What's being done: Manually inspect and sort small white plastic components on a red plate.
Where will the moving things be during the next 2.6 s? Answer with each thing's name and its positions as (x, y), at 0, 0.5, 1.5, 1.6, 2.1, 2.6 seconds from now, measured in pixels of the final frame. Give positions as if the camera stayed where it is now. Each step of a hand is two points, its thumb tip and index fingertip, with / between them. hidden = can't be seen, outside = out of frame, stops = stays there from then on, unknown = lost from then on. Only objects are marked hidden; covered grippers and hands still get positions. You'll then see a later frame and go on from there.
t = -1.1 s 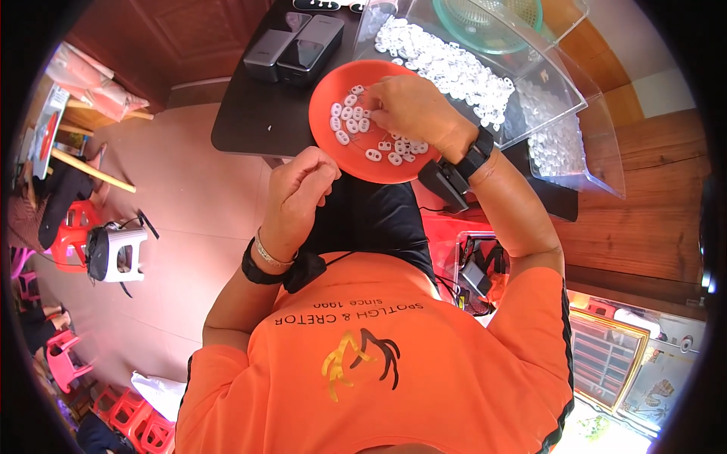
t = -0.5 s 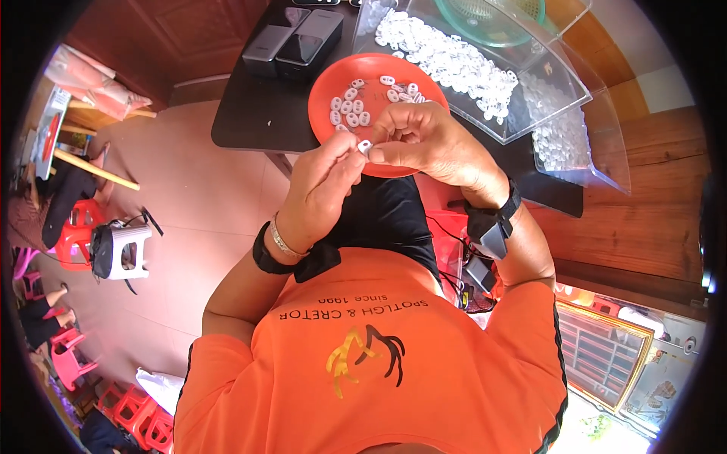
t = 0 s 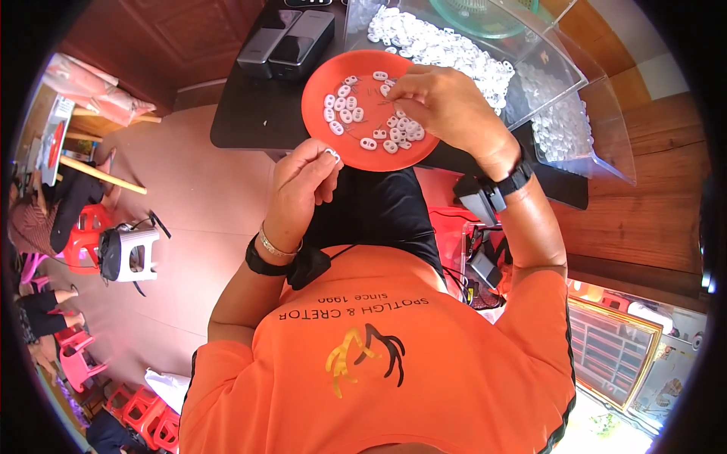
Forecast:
small white oval plastic component: (333, 155) (330, 162) (356, 155) (356, 156) (356, 171) (320, 164)
left hand: (328, 154)/(336, 168) (322, 161)/(327, 176) (354, 159)/(354, 171) (354, 160)/(353, 173) (349, 166)/(347, 186) (316, 167)/(321, 181)
right hand: (404, 99)/(399, 93) (386, 122)/(383, 118) (362, 142)/(360, 147) (360, 144)/(360, 151) (355, 159)/(363, 161) (371, 97)/(369, 89)

